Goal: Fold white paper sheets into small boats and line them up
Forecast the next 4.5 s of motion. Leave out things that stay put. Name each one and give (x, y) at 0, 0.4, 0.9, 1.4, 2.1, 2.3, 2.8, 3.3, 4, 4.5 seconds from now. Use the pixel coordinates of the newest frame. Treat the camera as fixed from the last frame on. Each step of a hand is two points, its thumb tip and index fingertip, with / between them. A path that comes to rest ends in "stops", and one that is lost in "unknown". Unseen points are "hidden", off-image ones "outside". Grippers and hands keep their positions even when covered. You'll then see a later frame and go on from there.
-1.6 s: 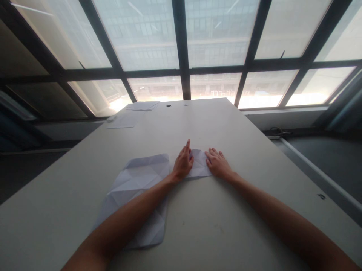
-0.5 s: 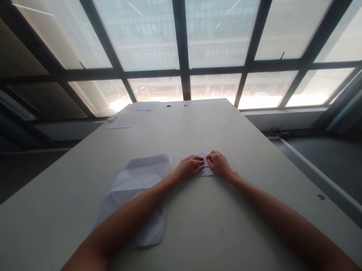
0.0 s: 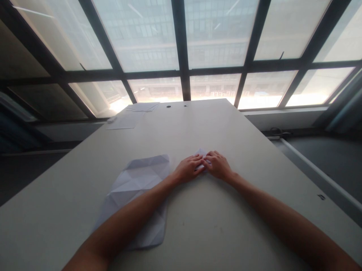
left hand: (205, 168)/(207, 161) (196, 159)/(199, 157) (205, 169)/(205, 155) (205, 171)/(202, 155) (206, 172)/(204, 156) (205, 171)/(204, 155) (202, 165)/(203, 155) (202, 166)/(202, 155) (195, 157)/(200, 156) (198, 162)/(200, 155)
right hand: (202, 161)/(203, 161) (208, 158)/(204, 158) (203, 164)/(200, 153) (208, 159)/(209, 150) (208, 159)/(204, 151) (204, 166)/(198, 155) (204, 164)/(202, 153) (204, 167)/(201, 154) (209, 157)/(204, 155) (207, 163)/(202, 154)

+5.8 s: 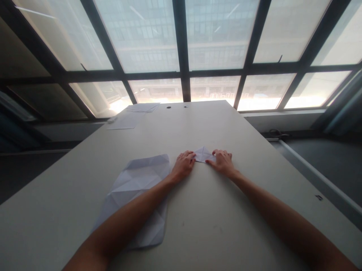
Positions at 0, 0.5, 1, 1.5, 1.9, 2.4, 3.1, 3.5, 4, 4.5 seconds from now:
left hand: (195, 159)/(197, 155) (194, 159)/(194, 150) (194, 157)/(195, 157) (190, 153)/(194, 152) (192, 152)/(193, 152) (193, 155)/(192, 153) (198, 157)/(197, 156) (194, 155)/(195, 155) (189, 152)/(190, 150) (195, 155)/(197, 153)
right hand: (207, 160)/(213, 155) (209, 158)/(212, 158) (209, 156)/(208, 155) (215, 153)/(212, 156) (216, 154)/(210, 155) (214, 153)/(210, 155) stops

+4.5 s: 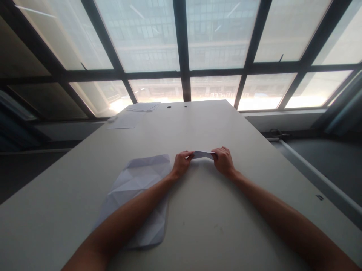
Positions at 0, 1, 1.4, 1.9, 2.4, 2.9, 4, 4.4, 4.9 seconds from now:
right hand: (212, 152)/(210, 155) (215, 155)/(214, 155) (216, 154)/(218, 154) (215, 155)/(215, 157) (218, 157)/(212, 155) (217, 147)/(219, 147) (214, 151)/(214, 151) (218, 146)/(214, 148) (217, 149)/(219, 144)

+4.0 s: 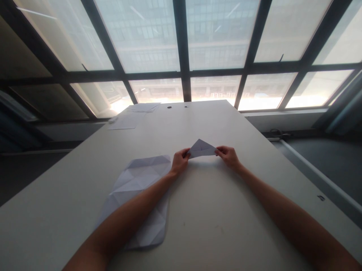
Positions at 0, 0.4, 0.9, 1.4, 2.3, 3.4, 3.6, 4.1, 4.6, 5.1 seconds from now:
small folded white paper: (201, 149) (202, 149) (201, 149) (201, 149) (202, 149) (207, 151) (206, 153) (208, 156) (207, 165) (203, 170)
left hand: (192, 154)/(193, 148) (191, 154)/(193, 148) (190, 154)/(192, 148) (190, 154)/(193, 149) (192, 153)/(194, 149) (197, 158)/(197, 148) (196, 159)/(199, 152) (197, 161)/(198, 163) (205, 173)/(211, 166) (206, 173)/(208, 159)
right hand: (215, 151)/(214, 151) (218, 146)/(214, 148) (217, 150)/(219, 144) (217, 150)/(220, 149) (217, 149)/(218, 155) (222, 146)/(222, 145) (221, 147)/(222, 146) (223, 150)/(221, 148) (219, 153)/(220, 155) (205, 162)/(204, 153)

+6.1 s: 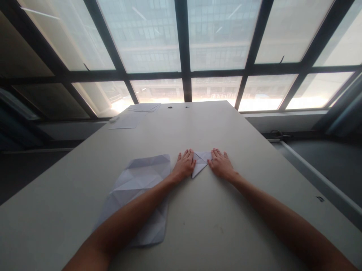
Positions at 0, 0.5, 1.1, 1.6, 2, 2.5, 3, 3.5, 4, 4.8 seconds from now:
small folded white paper: (200, 162) (204, 157) (203, 155) (200, 155) (199, 156) (200, 155) (205, 156) (202, 162) (202, 164) (204, 160)
left hand: (196, 159)/(195, 151) (205, 168)/(203, 156) (201, 160)/(197, 148) (202, 163)/(197, 153) (199, 161)/(196, 152) (192, 158)/(195, 152) (197, 157)/(201, 149) (194, 161)/(200, 154) (204, 174)/(203, 155) (198, 160)/(202, 158)
right hand: (209, 160)/(211, 151) (210, 159)/(210, 150) (208, 160)/(211, 154) (206, 162)/(205, 158) (206, 161)/(203, 157) (206, 162)/(204, 153) (208, 158)/(208, 147) (211, 161)/(203, 155) (206, 165)/(201, 154) (212, 162)/(205, 159)

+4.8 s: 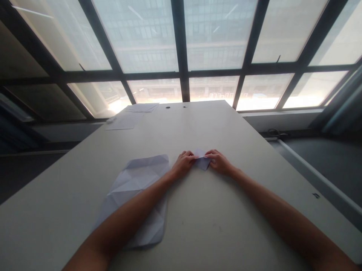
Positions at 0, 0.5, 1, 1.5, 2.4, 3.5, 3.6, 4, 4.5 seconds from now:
left hand: (196, 159)/(200, 158) (194, 157)/(197, 149) (202, 170)/(199, 153) (203, 172)/(201, 151) (198, 160)/(201, 153) (195, 160)/(195, 153) (196, 160)/(196, 153) (196, 158)/(198, 153) (195, 157)/(199, 151)
right hand: (211, 161)/(203, 158) (209, 156)/(206, 153) (203, 167)/(201, 152) (204, 167)/(201, 154) (208, 158)/(202, 156) (205, 162)/(204, 153) (205, 161)/(204, 152) (207, 158)/(205, 151) (207, 158)/(204, 150)

